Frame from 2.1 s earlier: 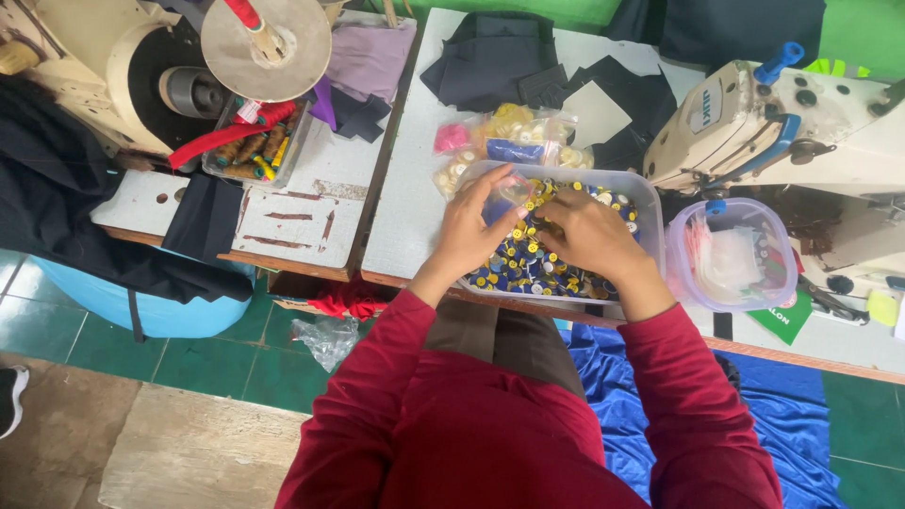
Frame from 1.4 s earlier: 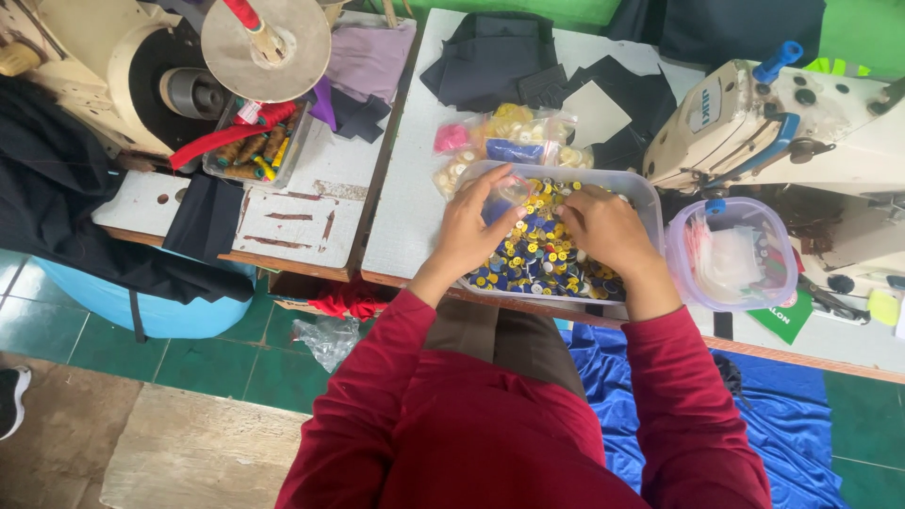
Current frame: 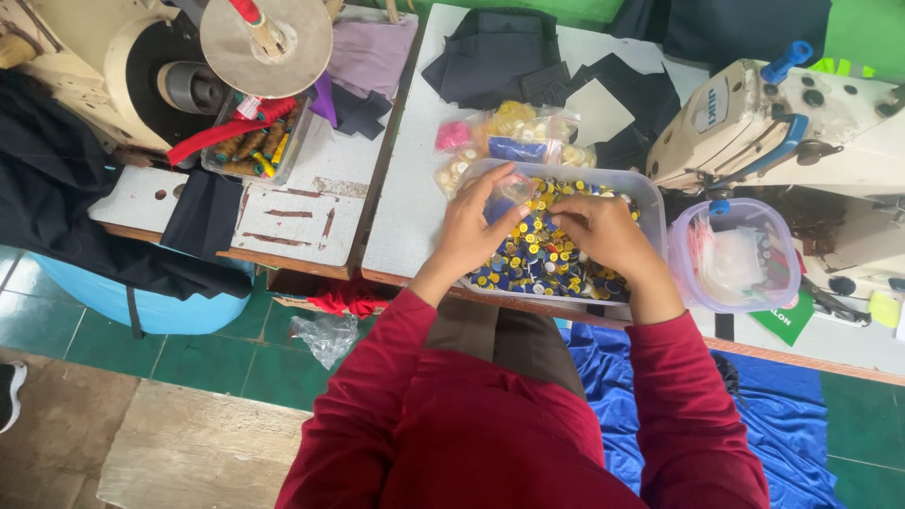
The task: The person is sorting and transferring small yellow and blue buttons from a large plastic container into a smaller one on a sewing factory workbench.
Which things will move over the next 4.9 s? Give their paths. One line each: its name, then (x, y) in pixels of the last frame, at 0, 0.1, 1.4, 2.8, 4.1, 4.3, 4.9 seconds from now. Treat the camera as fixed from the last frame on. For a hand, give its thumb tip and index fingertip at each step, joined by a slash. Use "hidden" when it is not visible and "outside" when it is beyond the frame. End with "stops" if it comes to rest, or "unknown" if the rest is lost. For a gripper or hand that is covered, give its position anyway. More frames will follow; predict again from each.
right hand: (557, 214)/(547, 208) (560, 215)/(550, 209) (548, 228)/(536, 223) (545, 285)/(524, 269) (574, 220)/(574, 206) (556, 196)/(551, 186) (566, 197)/(561, 183)

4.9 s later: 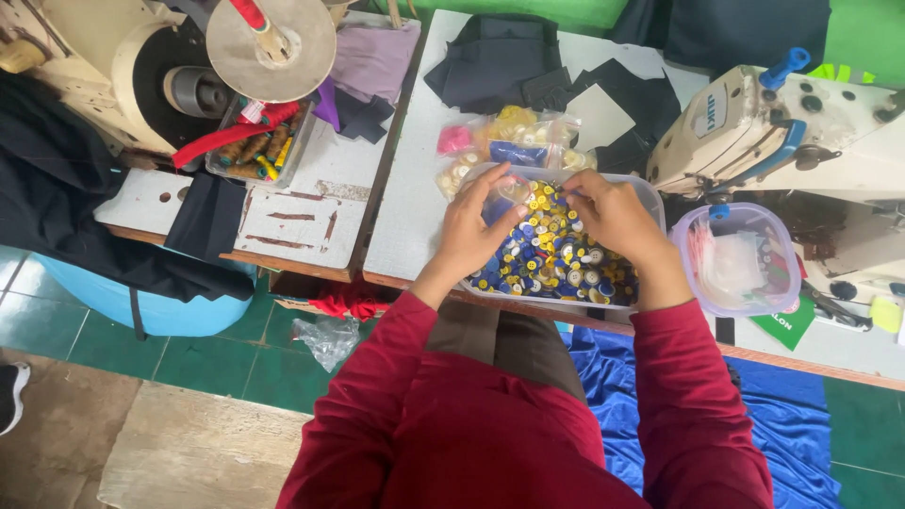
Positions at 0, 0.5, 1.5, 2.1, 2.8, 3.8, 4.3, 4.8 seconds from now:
right hand: (566, 200)/(562, 187) (564, 207)/(555, 196) (555, 181)/(544, 174) (570, 200)/(569, 195) (566, 199)/(565, 193) (549, 201)/(535, 195) (561, 247)/(557, 237) (583, 249)/(574, 247)

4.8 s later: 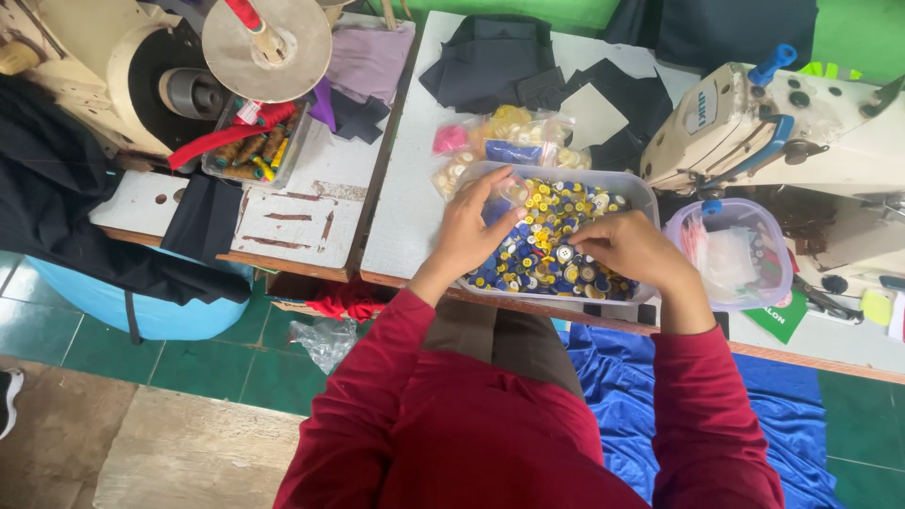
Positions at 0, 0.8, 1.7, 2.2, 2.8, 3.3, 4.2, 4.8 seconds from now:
right hand: (578, 245)/(569, 243) (574, 227)/(566, 223) (569, 206)/(561, 199) (577, 249)/(566, 244) (584, 222)/(577, 213) (552, 226)/(546, 220) (531, 194)/(523, 191) (565, 259)/(557, 255)

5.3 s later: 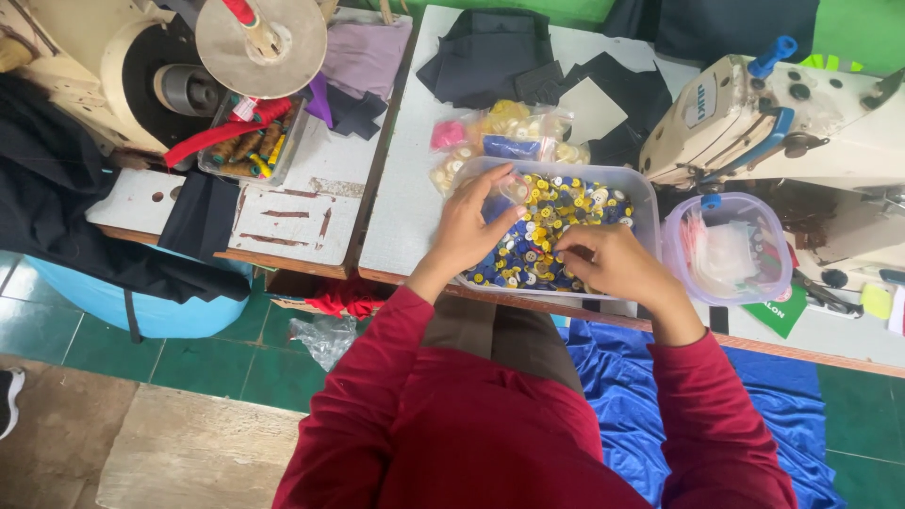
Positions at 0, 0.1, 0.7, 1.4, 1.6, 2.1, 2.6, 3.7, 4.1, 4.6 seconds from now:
left hand: (526, 210)/(511, 165) (526, 210)/(511, 166) (525, 210)/(512, 165) (526, 209)/(511, 163) (523, 207)/(508, 161) (524, 208)/(509, 163) (525, 207)/(510, 163) (529, 220)/(515, 170) (510, 196)/(505, 155) (516, 197)/(497, 149)
right hand: (566, 256)/(557, 253) (560, 264)/(551, 265) (563, 251)/(556, 249) (548, 195)/(542, 190) (526, 255)/(519, 245) (524, 251)/(520, 244) (525, 250)/(527, 245) (527, 195)/(525, 184) (542, 197)/(522, 173) (519, 240)/(514, 227)

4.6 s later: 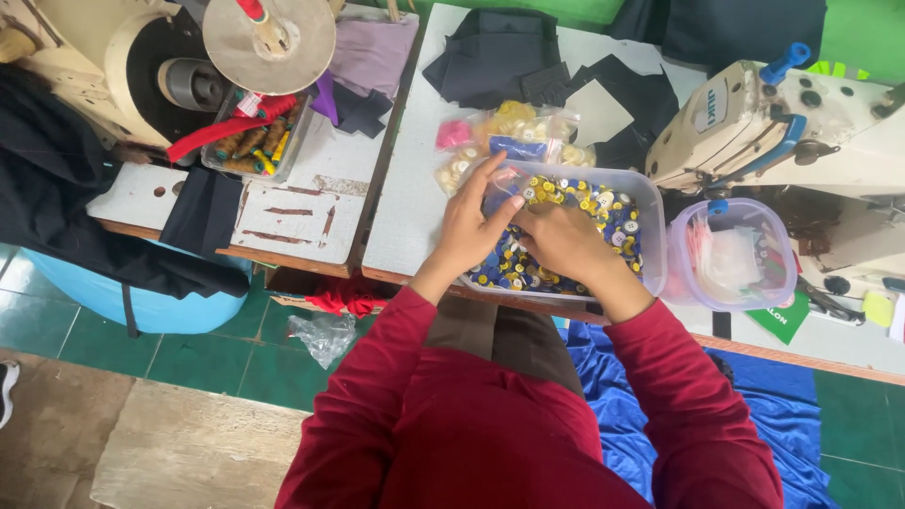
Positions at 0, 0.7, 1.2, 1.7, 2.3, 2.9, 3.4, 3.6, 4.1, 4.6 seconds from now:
left hand: (522, 198)/(504, 149) (521, 198)/(505, 151) (522, 197)/(506, 151) (523, 199)/(508, 153) (525, 215)/(518, 165) (515, 193)/(495, 148) (516, 196)/(499, 153) (517, 196)/(499, 153) (523, 203)/(509, 159) (522, 207)/(512, 162)
right hand: (523, 241)/(518, 227) (527, 223)/(522, 218) (520, 224)/(521, 225) (533, 201)/(533, 199) (528, 192)/(514, 186) (501, 239)/(502, 231) (516, 228)/(510, 226) (524, 223)/(516, 220) (543, 193)/(542, 188) (524, 195)/(513, 189)

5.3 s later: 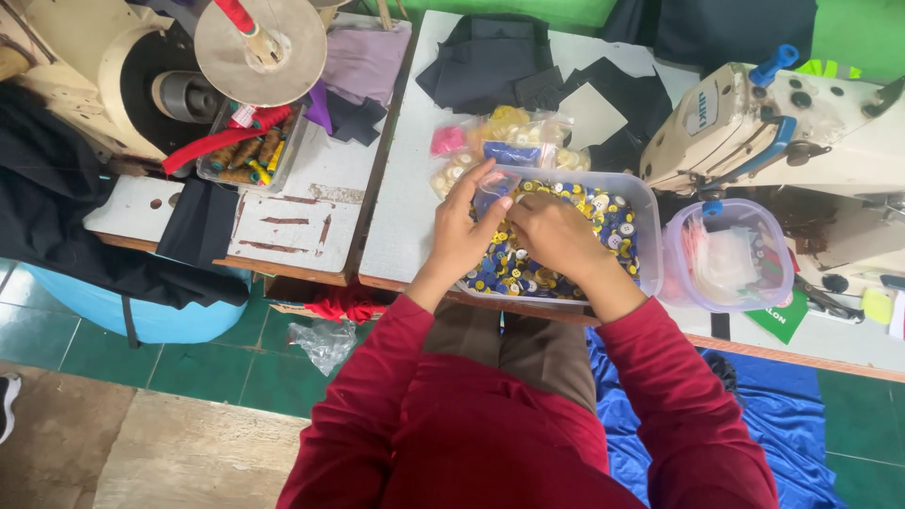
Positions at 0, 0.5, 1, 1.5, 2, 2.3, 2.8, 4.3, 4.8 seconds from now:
right hand: (517, 226)/(516, 218) (528, 223)/(517, 226) (551, 223)/(541, 226) (529, 236)/(528, 235) (555, 216)/(558, 216) (562, 211)/(561, 212) (557, 180)/(557, 184) (522, 242)/(507, 235) (511, 241)/(504, 244)

